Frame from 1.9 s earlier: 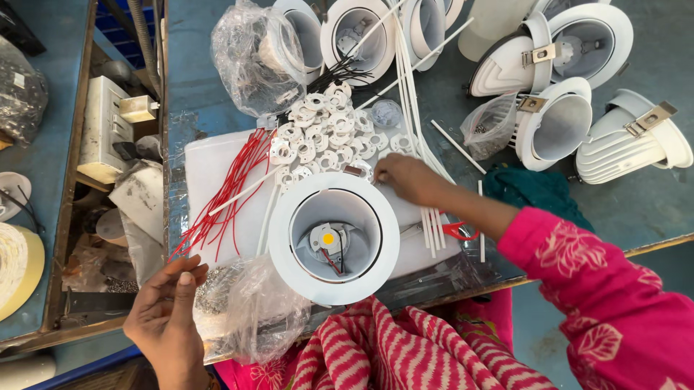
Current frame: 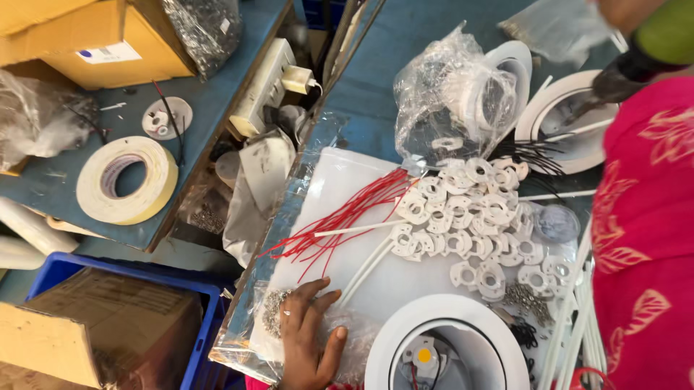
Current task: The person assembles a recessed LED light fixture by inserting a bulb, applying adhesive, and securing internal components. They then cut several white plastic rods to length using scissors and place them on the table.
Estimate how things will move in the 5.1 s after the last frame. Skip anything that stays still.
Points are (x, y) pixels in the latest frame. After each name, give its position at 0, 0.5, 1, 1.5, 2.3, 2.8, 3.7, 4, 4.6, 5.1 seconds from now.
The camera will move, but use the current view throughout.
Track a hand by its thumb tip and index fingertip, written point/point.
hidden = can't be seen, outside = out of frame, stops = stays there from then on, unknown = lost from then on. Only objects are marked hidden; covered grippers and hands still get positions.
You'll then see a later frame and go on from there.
large clear plastic bag of small screws: (558, 30) (518, 102) (460, 204) (366, 372) (386, 263) (372, 268) (368, 255) (395, 197) (389, 125) (378, 113)
left hand: (342, 325)/(333, 293) (303, 305)/(302, 264) (280, 337)/(355, 288) (248, 274)/(290, 238) (246, 299)/(308, 254) (247, 301)/(311, 263) (279, 283)/(320, 236) (337, 219)/(326, 157) (373, 109)/(358, 91) (388, 128)/(376, 100)

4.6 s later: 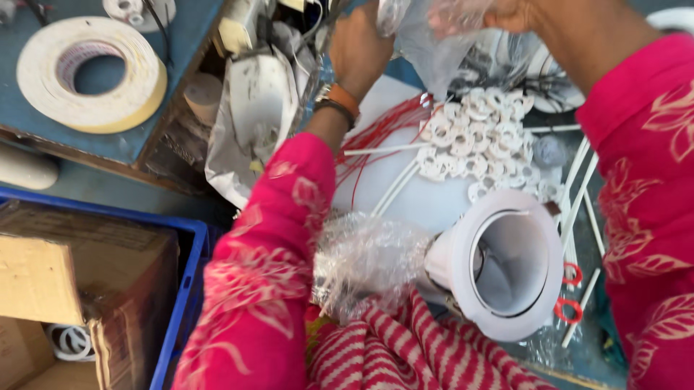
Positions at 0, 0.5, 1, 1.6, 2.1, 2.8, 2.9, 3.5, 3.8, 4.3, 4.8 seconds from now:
large clear plastic bag of small screws: (434, 38) (415, 28) (403, 13) stops
small black plastic cable clamp: hidden hidden hidden hidden hidden hidden hidden hidden (472, 214) (558, 221) (499, 229)
left hand: (396, 30)/(382, 7) (402, 55)/(391, 24) (309, 85)/(273, 23) (227, 178)/(223, 159) (229, 188)/(227, 174) (247, 189)/(246, 177) (250, 189)/(248, 177) (315, 207)/(311, 194) (490, 245)/(505, 229) (566, 238)/(563, 220) (489, 232)/(484, 230)
right hand: (440, 33)/(436, 29) (449, 110)/(441, 102) (476, 221)/(470, 213) (432, 189)/(427, 180) (445, 189)/(438, 188) (447, 193)/(437, 187) (454, 190)/(442, 185) (479, 220)/(477, 216) (480, 221)/(477, 217) (556, 229)/(551, 214) (478, 191)/(476, 181)

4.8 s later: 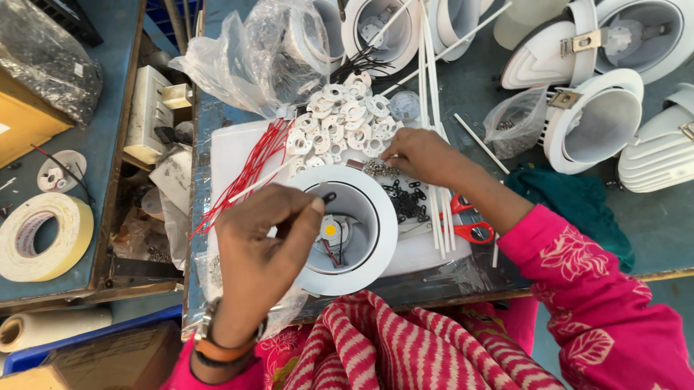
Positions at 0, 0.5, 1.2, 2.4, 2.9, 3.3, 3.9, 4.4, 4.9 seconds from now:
small black plastic cable clamp: (327, 198) (351, 219) (372, 217) (333, 223) (317, 233) (313, 237) (322, 230) (342, 222) (321, 235)
tiny metal screw: hidden (395, 156) (383, 206) hidden hidden hidden hidden hidden hidden
left hand: (316, 205)/(316, 206) (343, 229)/(341, 226) (361, 231)/(361, 224) (328, 233)/(322, 221) (310, 241)/(306, 230) (306, 244)/(302, 234) (316, 241)/(313, 230) (333, 235)/(329, 222) (315, 244)/(312, 232)
right hand: (389, 163)/(385, 156) (396, 162)/(398, 155) (389, 224)/(390, 212) (411, 175)/(411, 169) (399, 160)/(400, 156) (382, 153)/(385, 152) (381, 158)/(388, 156) (393, 155)/(395, 149) (384, 158)/(386, 158)

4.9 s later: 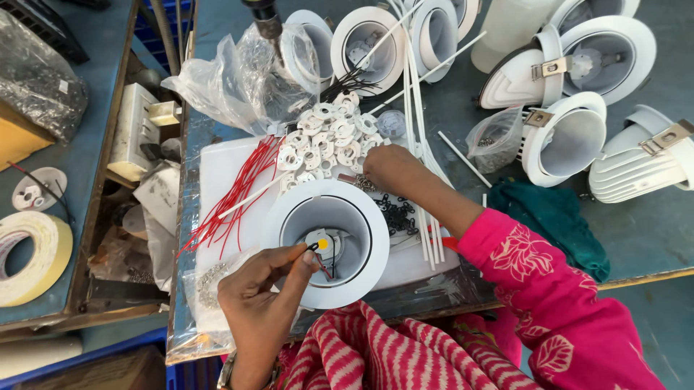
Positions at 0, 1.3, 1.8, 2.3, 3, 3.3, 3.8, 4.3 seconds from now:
small black plastic cable clamp: (313, 247) (352, 210) (302, 211) (274, 212) (263, 216) stops
short white sleeve tube: (464, 159) (464, 159) (456, 149) (494, 146) (419, 276) (414, 274) (445, 284) (494, 299)
tiny metal screw: hidden (364, 200) hidden hidden (266, 214) stops
left hand: (308, 256)/(304, 245) (346, 241)/(344, 227) (232, 235)/(226, 229) (276, 210)/(269, 204) (363, 263)/(344, 266) (358, 281)/(350, 284) (377, 325)/(392, 326) (407, 266)/(417, 258)
right hand: (371, 173)/(372, 173) (369, 213)/(363, 196) (467, 155)/(464, 151) (491, 149)/(487, 135) (414, 264)/(394, 263) (412, 273)/(393, 276) (447, 293)/(431, 274) (497, 309)/(483, 290)

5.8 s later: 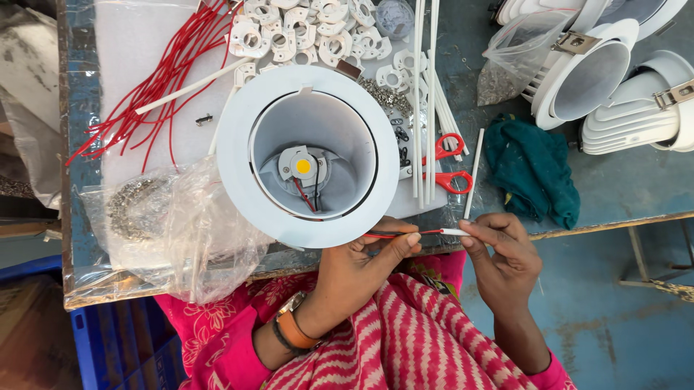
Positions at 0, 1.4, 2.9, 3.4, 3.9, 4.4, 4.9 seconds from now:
white round LED downlight fixture with yellow chip: (308, 156) (308, 156) (308, 149) (308, 150) (310, 154) (326, 169) (346, 203)
left hand: (411, 240)/(414, 227) (371, 215)/(400, 197) (316, 235)/(307, 193) (314, 240)/(304, 196) (314, 247)/(306, 204) (312, 256)/(320, 216) (316, 276)/(327, 248)
right hand: (461, 237)/(466, 222) (458, 238)/(461, 227) (331, 216)/(329, 218) (322, 218)/(320, 212) (322, 216)/(316, 216) (343, 241)/(337, 235) (362, 249)/(362, 232)

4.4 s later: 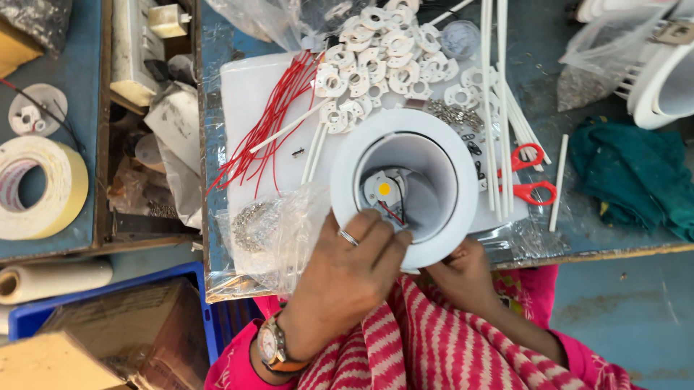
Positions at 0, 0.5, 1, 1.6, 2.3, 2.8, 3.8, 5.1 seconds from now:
white round LED downlight fixture with yellow chip: (404, 187) (424, 219) (423, 203) (403, 192) (384, 172) (359, 173) (404, 190) (412, 193)
short white sleeve tube: hidden hidden hidden hidden (449, 269) (414, 263) (455, 293) hidden
left hand: (396, 268)/(402, 232) (401, 287)/(411, 261) (410, 279)/(417, 254) (413, 272)/(419, 234) (408, 206)/(403, 201) (387, 194)/(385, 194) (400, 263)/(396, 219) (379, 241)/(369, 231)
right hand: (420, 255)/(415, 248) (440, 263)/(438, 246) (449, 255)/(449, 236) (444, 237)/(438, 241) (480, 264)/(448, 267) (438, 291)/(439, 305) (469, 306)/(470, 307) (512, 204)/(496, 186)

